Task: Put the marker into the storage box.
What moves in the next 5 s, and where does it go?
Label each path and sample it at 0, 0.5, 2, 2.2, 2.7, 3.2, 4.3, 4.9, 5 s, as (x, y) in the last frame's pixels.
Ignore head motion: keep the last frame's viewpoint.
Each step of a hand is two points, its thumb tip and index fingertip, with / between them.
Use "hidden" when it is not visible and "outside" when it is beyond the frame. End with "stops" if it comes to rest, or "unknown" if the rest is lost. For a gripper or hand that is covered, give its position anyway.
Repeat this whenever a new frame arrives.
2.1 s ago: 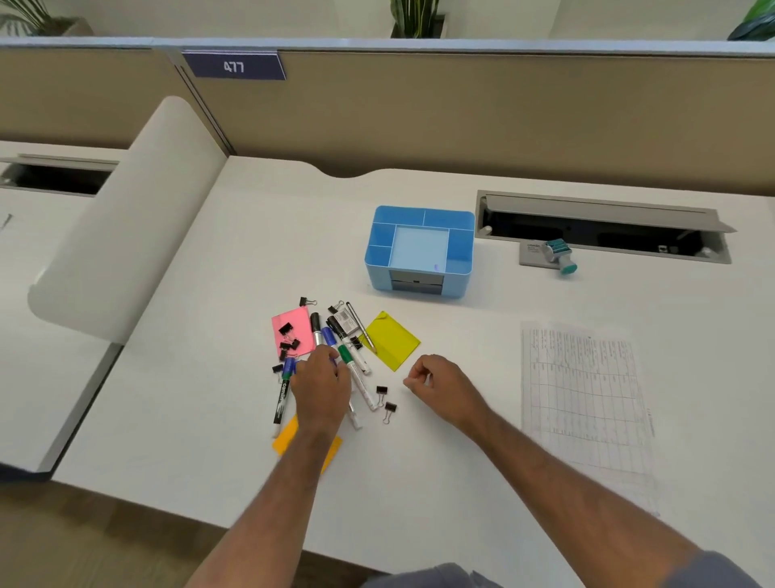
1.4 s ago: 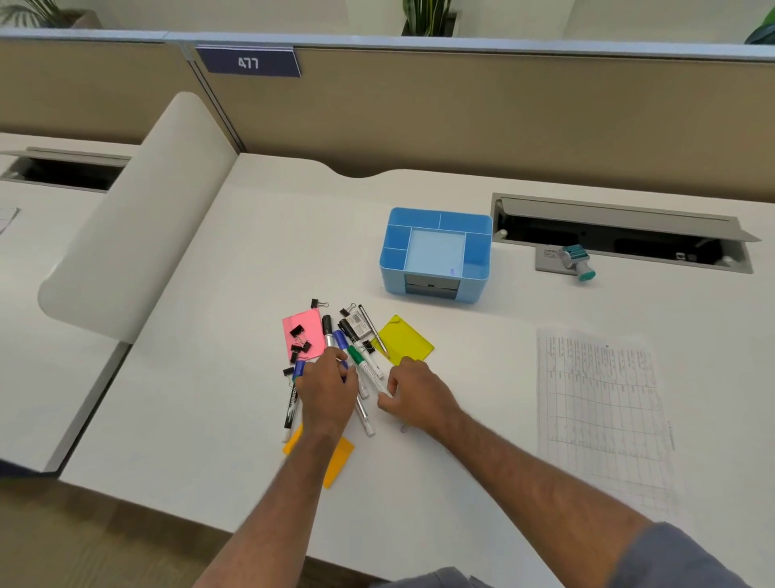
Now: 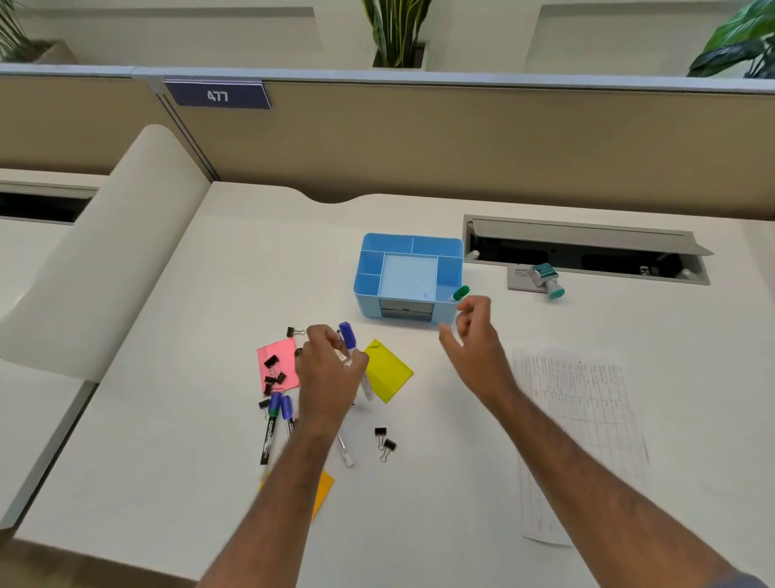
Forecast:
blue-capped white marker: (355, 353) (409, 336) (465, 294) stops
black-capped white marker: (336, 371) (336, 371) (336, 371) (338, 365) (334, 332) (428, 308) (443, 270) stops
black-capped white marker: (305, 371) (305, 371) (305, 371) (305, 371) (305, 371) (305, 371) (304, 365) (405, 313) (419, 311)
left hand: (358, 355)/(337, 343) (407, 335)/(386, 325) (347, 363)/(323, 366) (352, 379)/(322, 372) (348, 350)/(317, 343) (416, 335)/(393, 329) (315, 377)/(296, 367) (402, 340)/(392, 329) (415, 340)/(406, 329)
right hand: (443, 327)/(457, 312) (406, 349)/(409, 346) (466, 295)/(479, 278) (468, 301)/(479, 283) (449, 315)/(456, 313) (417, 308)/(419, 305) (472, 279)/(476, 270) (420, 307)/(417, 304) (417, 309)/(414, 308)

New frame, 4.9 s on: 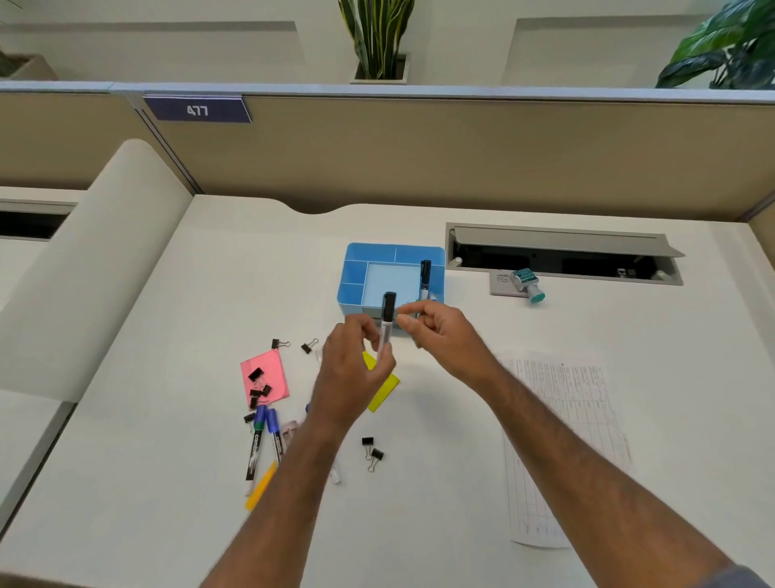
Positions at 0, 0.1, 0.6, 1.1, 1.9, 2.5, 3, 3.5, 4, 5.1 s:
black-capped white marker: (386, 323) (400, 320) (448, 275) (438, 296) stops
blue-capped white marker: (333, 473) (333, 473) (333, 473) (333, 473) (333, 473) (328, 408) (392, 361) (460, 260) (438, 286) (438, 286)
blue-capped marker with black label: (276, 436) (276, 436) (276, 436) (276, 436) (276, 436) (276, 436) (276, 436) (276, 436) (276, 436) (275, 414)
left hand: (385, 349)/(375, 339) (398, 349)/(388, 338) (347, 354)/(336, 352) (305, 380)/(297, 379) (321, 403)/(306, 403) (329, 376)/(315, 373) (387, 338)/(373, 322) (297, 385)/(292, 387) (276, 421)/(263, 430) (280, 390)/(269, 405)
right hand: (402, 316)/(399, 312) (399, 317)/(396, 316) (454, 263)/(452, 266) (454, 277)/(456, 264) (438, 329)/(439, 328) (407, 356)/(407, 358) (385, 352)/(391, 358) (458, 262)/(459, 257) (454, 285)/(461, 271) (436, 314)/(433, 314)

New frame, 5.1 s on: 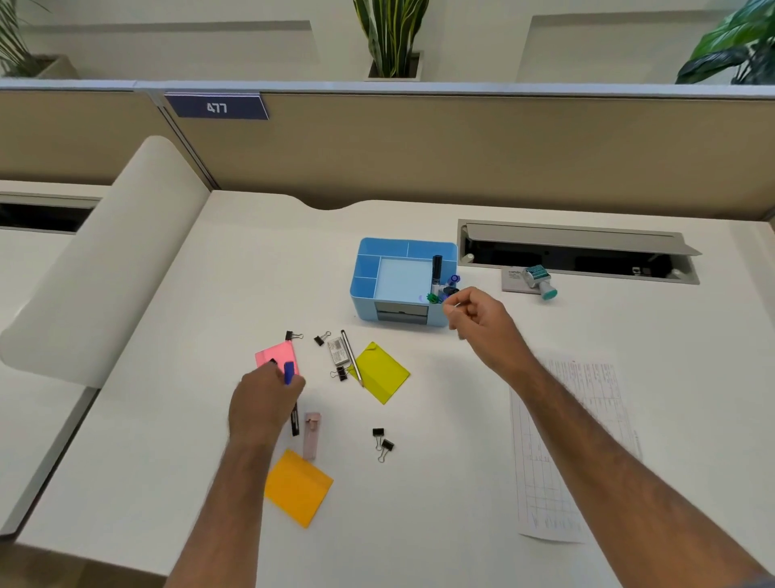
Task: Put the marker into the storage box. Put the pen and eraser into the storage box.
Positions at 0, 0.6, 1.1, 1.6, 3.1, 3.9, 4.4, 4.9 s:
blue-capped marker with black label: (292, 398) (416, 318) (472, 245) (446, 269) stops
blue-capped marker with green band: (267, 438) (267, 438) (271, 424) (274, 414) (455, 260) (437, 270) stops
left hand: (294, 380)/(283, 393) (405, 320)/(393, 304) (297, 385)/(291, 383) (283, 417)/(266, 418) (360, 360)/(359, 357) (343, 375)/(342, 374) (313, 404)/(313, 404) (365, 372)/(353, 381)
right hand: (448, 307)/(445, 307) (410, 324)/(413, 321) (467, 250)/(468, 249) (464, 265)/(467, 254) (469, 253)/(468, 248) (450, 280)/(452, 271) (421, 353)/(421, 356) (398, 388)/(397, 391)

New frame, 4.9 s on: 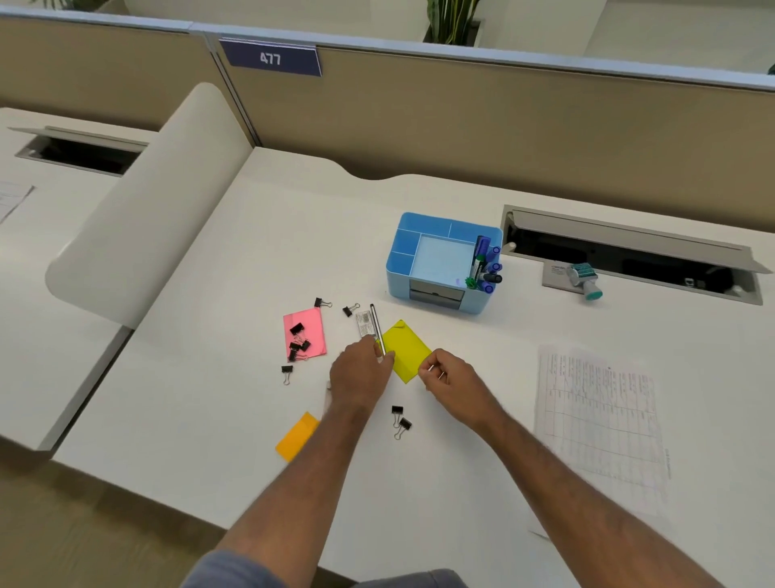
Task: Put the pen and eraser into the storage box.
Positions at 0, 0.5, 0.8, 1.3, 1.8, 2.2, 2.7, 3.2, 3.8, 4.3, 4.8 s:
slim silver pen: (378, 330) (387, 328) (406, 326) (423, 280) (413, 261) (389, 267) stops
white eraser in printed sleeve: (364, 324) (364, 324) (364, 324) (364, 324) (364, 324) (367, 322) (379, 317) (405, 291) (417, 238) (407, 252) (407, 252)
small pale pink tube: (328, 398) (328, 398) (328, 398) (328, 398) (328, 398) (328, 398) (328, 398) (328, 398) (328, 398) (327, 382) (342, 371)
left hand: (391, 349)/(378, 356) (383, 354)/(374, 360) (405, 358)/(393, 366) (380, 318)/(383, 344) (360, 341)/(356, 320) (369, 333)/(363, 310) (389, 324)/(366, 306) (401, 323)/(380, 295) (329, 353)/(315, 331) (343, 381)/(327, 378) (352, 373)/(341, 366)
right hand: (424, 370)/(423, 373) (428, 366)/(426, 369) (418, 358)/(405, 324) (418, 283)/(417, 281) (418, 248)/(415, 249) (425, 261)/(422, 259) (412, 295)/(413, 304) (416, 288)/(412, 284) (425, 233)/(421, 229) (423, 249)/(421, 243) (399, 301)/(398, 301)

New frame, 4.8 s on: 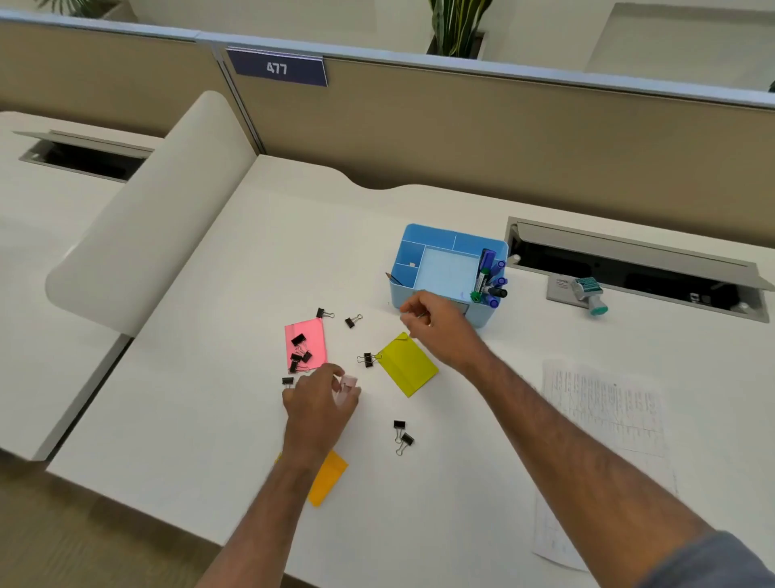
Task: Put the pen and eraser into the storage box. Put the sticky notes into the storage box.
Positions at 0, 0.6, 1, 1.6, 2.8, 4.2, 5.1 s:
small pale pink tube: (345, 387) (399, 326) (443, 232) (441, 237) (444, 244) stops
yellow sticky note pad: (407, 364) (407, 364) (407, 364) (407, 364) (414, 362) (490, 248) (472, 244)
left hand: (355, 386)/(344, 379) (412, 347)/(382, 322) (389, 367)/(371, 355) (386, 372)/(368, 358) (417, 390)/(384, 351) (418, 348)/(416, 345) (340, 388)/(334, 379)
right hand: (404, 315)/(402, 315) (406, 307)/(407, 307) (455, 222)/(454, 223) (443, 235)/(448, 234) (441, 376)/(449, 363) (513, 241)/(505, 237) (496, 241)/(489, 234)

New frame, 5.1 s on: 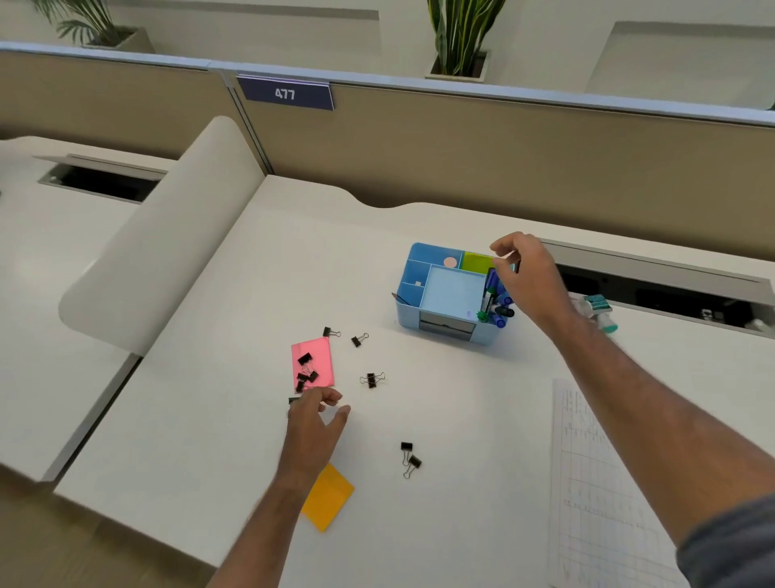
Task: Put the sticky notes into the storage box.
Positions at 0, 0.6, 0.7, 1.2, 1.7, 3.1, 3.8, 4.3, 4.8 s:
orange sticky note pad: (327, 497) (315, 512) (314, 516) (326, 507) (394, 409) (489, 258) (485, 264) stops
pink sticky note pad: (312, 364) (312, 364) (312, 364) (312, 364) (312, 364) (316, 362) (320, 362) (328, 363) (396, 328)
left hand: (346, 408)/(341, 400) (333, 496)/(296, 459) (333, 496)/(298, 464) (326, 467)/(308, 451) (377, 380)/(368, 375) (329, 382)/(301, 339) (328, 385)/(302, 344) (314, 364)/(316, 351) (377, 334)/(376, 328)
right hand: (502, 261)/(495, 253) (466, 328)/(465, 317) (455, 345)/(454, 335) (414, 428)/(411, 418) (415, 386)/(418, 382) (507, 247)/(496, 241) (484, 272)/(478, 256) (459, 294)/(455, 280) (417, 329)/(420, 308)

